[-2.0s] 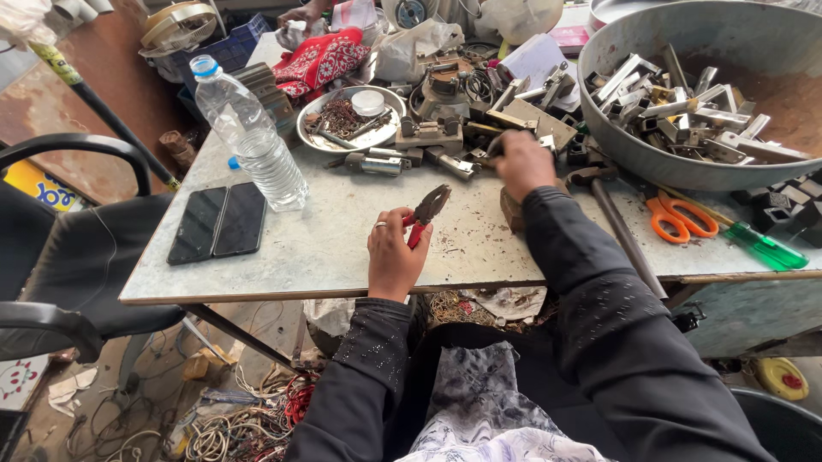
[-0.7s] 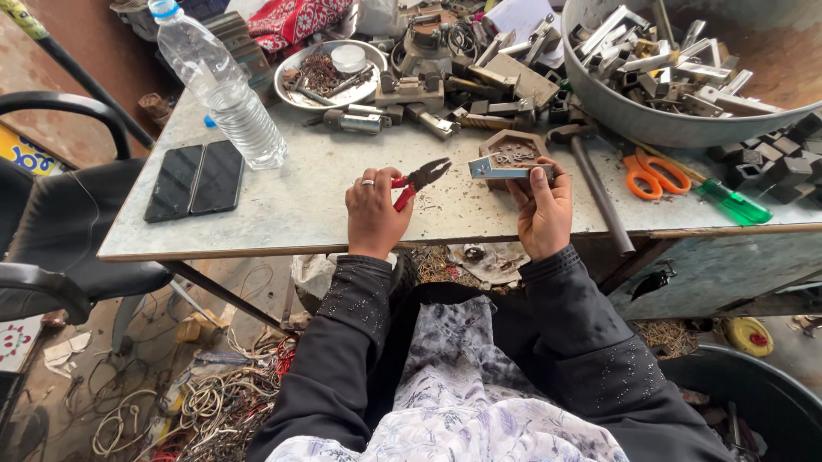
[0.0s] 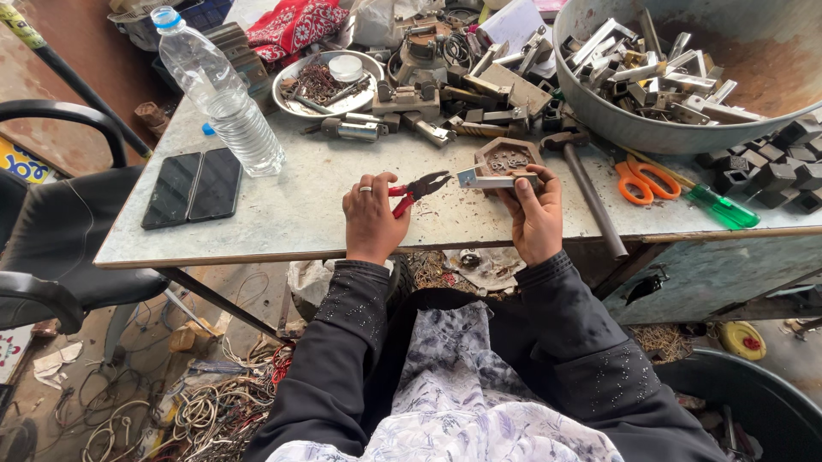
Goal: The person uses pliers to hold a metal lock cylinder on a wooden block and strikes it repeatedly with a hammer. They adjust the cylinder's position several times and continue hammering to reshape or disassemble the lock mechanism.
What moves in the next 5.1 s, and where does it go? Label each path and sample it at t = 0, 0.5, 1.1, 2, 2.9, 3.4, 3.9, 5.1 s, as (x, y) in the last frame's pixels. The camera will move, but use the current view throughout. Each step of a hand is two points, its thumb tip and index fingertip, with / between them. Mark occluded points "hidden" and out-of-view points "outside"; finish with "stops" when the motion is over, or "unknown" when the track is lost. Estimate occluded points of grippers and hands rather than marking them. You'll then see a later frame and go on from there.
red-handled pliers: (416, 191) (416, 193) (414, 185) (412, 180) (422, 178) (421, 169) (425, 179) (422, 178)
metal lock cylinder with dark end: (498, 181) (482, 189) (477, 169) (472, 166) (479, 159) stops
metal hammer: (587, 185) (587, 185) (587, 185) (589, 182) (642, 154) (533, 174) (723, 107) (759, 128)
left hand: (406, 208)/(391, 178) (411, 208)/(394, 183) (405, 202)/(389, 196) (397, 199)/(389, 191) (406, 194)/(400, 177) stops
right hand: (526, 180)/(531, 168) (508, 183)/(506, 170) (510, 206)/(532, 173) (605, 238)/(632, 199) (627, 239)/(657, 180) (536, 238)/(544, 194) (661, 196)/(721, 151) (660, 223)/(685, 187)

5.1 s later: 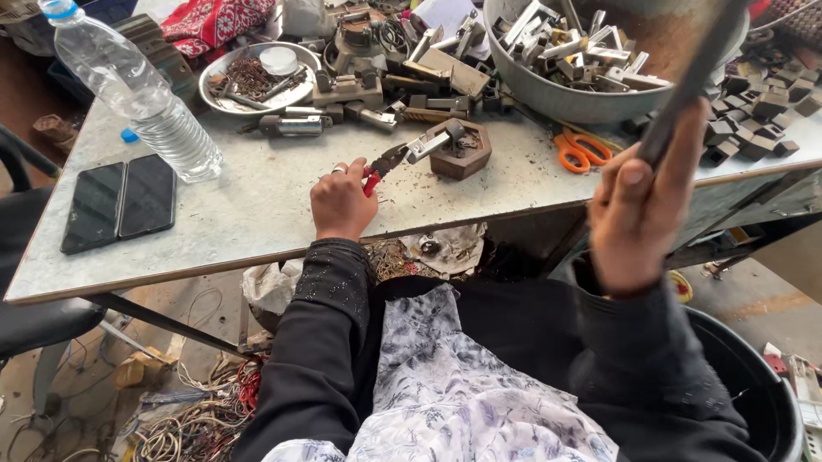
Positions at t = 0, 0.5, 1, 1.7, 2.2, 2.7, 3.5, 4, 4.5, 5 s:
red-handled pliers: (381, 166) (384, 166) (385, 171) (372, 182) (377, 171) (380, 169) (376, 173) (381, 170) (381, 166) (375, 170)
metal hammer: (691, 83) (500, 190) (487, 195) (438, 194) (475, 173) (485, 162) (557, 161) (543, 205) (553, 201) (546, 204)
left hand: (365, 186)/(360, 163) (367, 185)/(362, 163) (369, 187)/(361, 170) (365, 190)/(362, 169) (365, 191)/(360, 172) (366, 187)/(362, 167) (361, 183)/(358, 163) (367, 187)/(359, 170) (369, 186)/(361, 175) (362, 190)/(355, 180)
right hand: (616, 179)/(634, 144) (514, 236)/(510, 214) (496, 247)/(504, 230) (489, 254)/(475, 222) (511, 246)/(503, 206) (518, 239)/(511, 198) (549, 199)/(554, 162) (549, 247)/(550, 214) (553, 250)/(564, 213) (546, 252)/(555, 216)

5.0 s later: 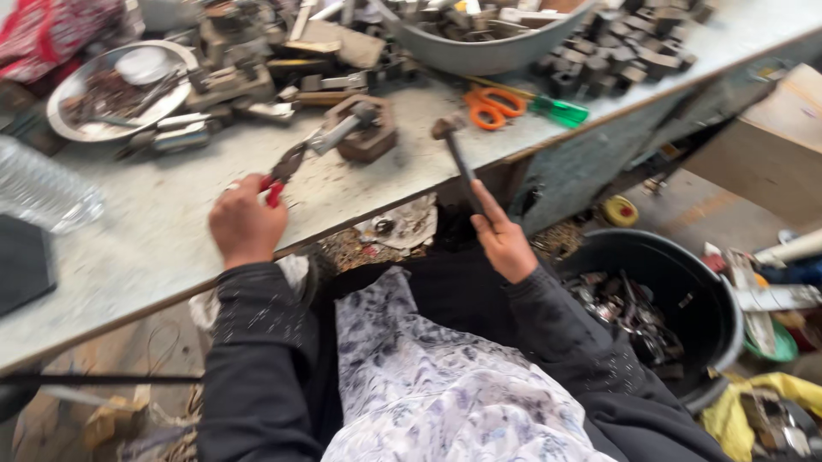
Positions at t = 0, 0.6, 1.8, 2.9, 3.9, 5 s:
metal hammer: (464, 171) (464, 179) hidden (422, 113) (524, 81) (609, 77)
right hand: (475, 220)/(477, 181) (468, 230)/(474, 183) (454, 131)/(470, 103) (452, 177)/(450, 132) (512, 136)/(511, 125) (521, 133)/(553, 83)

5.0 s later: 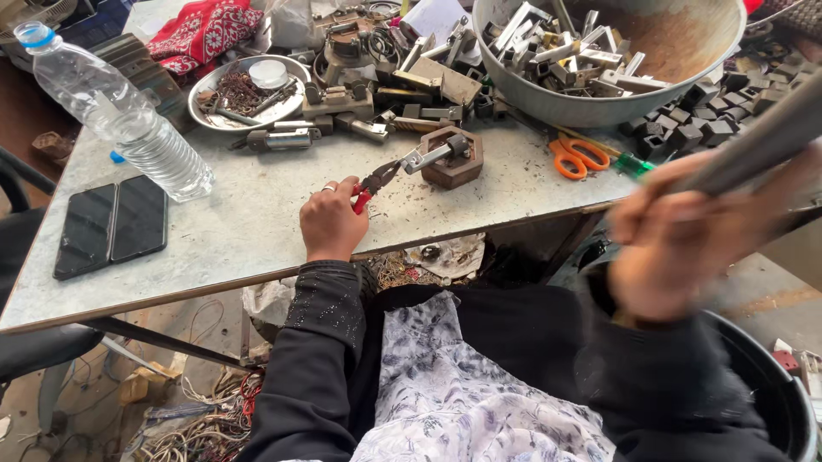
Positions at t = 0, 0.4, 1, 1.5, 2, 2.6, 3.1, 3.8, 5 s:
red-handled pliers: (372, 184) (370, 178) (370, 183) (371, 178) (378, 179) (374, 182) (378, 188) (385, 188) (388, 156)
metal lock cylinder with dark end: (434, 154) (438, 151) (427, 153) (434, 150) (454, 162) (443, 167) (430, 173) (454, 163) (454, 163)
metal hammer: (751, 151) (506, 211) (513, 225) (509, 224) (513, 227) (514, 219) (499, 190) (505, 166) hidden
left hand: (361, 200)/(352, 181) (357, 202)/(351, 183) (356, 210)/(351, 205) (359, 205)/(348, 197) (359, 198)/(354, 172) (354, 191)/(352, 172) (351, 190)/(360, 172) (354, 185)/(363, 164) (362, 133)/(384, 116)
right hand: (642, 189)/(683, 147) (526, 268)/(527, 227) (524, 279)/(531, 236) (521, 279)/(528, 236) (524, 282)/(531, 238) (529, 279)/(530, 238) (519, 241)/(512, 198) (523, 224)/(521, 181) (543, 197)/(542, 176)

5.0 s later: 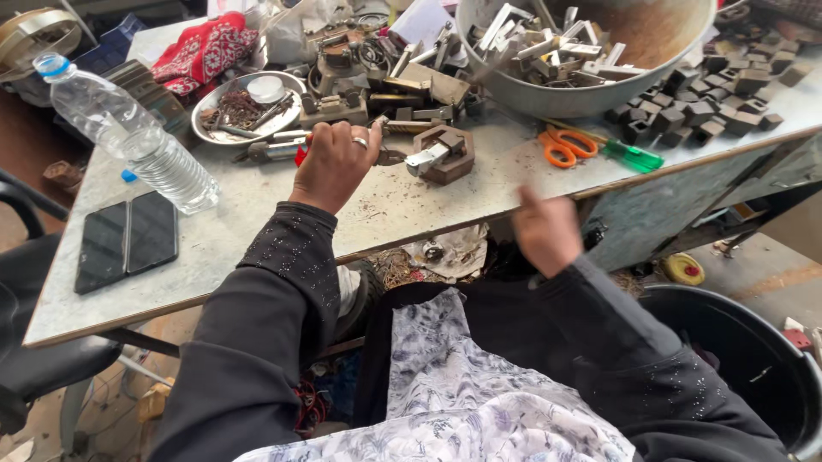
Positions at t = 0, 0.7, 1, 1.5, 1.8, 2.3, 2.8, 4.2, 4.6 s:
red-handled pliers: (378, 158) (373, 161) (381, 170) (372, 182) (374, 181) (387, 191) (402, 214) (393, 190) (390, 186)
metal lock cylinder with dark end: (433, 154) (433, 154) (433, 154) (430, 144) (430, 143) (420, 142) (417, 166) (442, 152) (442, 147)
metal hammer: hidden (478, 153) (519, 190) (516, 202) (520, 198) (515, 196) (544, 100) (476, 149) (475, 158)
left hand: (351, 137)/(371, 120) (349, 149)/(367, 131) (351, 165)/(359, 143) (371, 196)/(353, 186) (376, 192)/(356, 195) (389, 196)/(367, 224) (403, 220)/(374, 242) (399, 200)/(369, 201) (390, 198)/(364, 195)
right hand: (527, 186)/(524, 165) (500, 208)/(495, 177) (532, 237)/(534, 201) (530, 253)/(538, 213) (531, 252)/(542, 212) (530, 248)/(538, 208) (563, 196)/(570, 141) (502, 205)/(499, 163) (493, 206)/(493, 168)

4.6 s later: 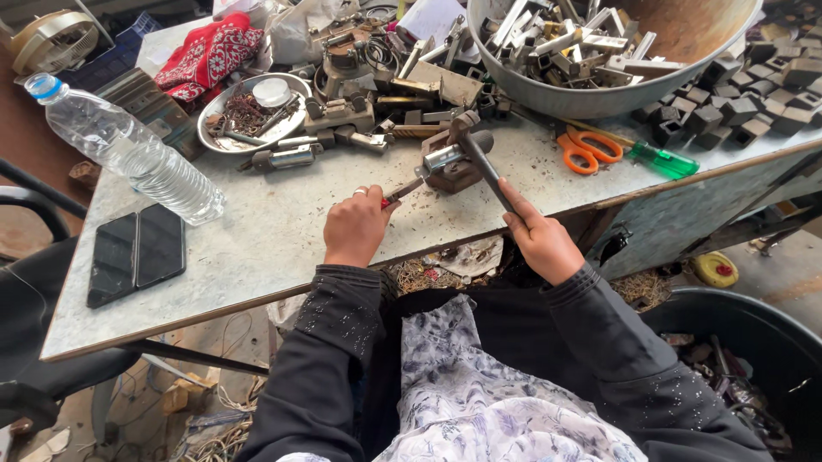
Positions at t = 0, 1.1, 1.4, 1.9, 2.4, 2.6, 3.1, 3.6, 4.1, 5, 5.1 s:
red-handled pliers: (397, 195) (371, 193) (368, 185) (390, 184) (393, 184) (394, 184) (396, 182) (397, 183) (392, 188) (400, 189) (399, 190)
left hand: (397, 207)/(371, 204) (379, 204)/(363, 178) (374, 202)/(366, 175) (380, 201)/(386, 173) (388, 205)/(373, 168) (392, 206)/(376, 168) (391, 208)/(371, 178) (392, 206)/(373, 178) (388, 202)/(367, 183) (402, 202)/(384, 200) (403, 201)/(380, 204)

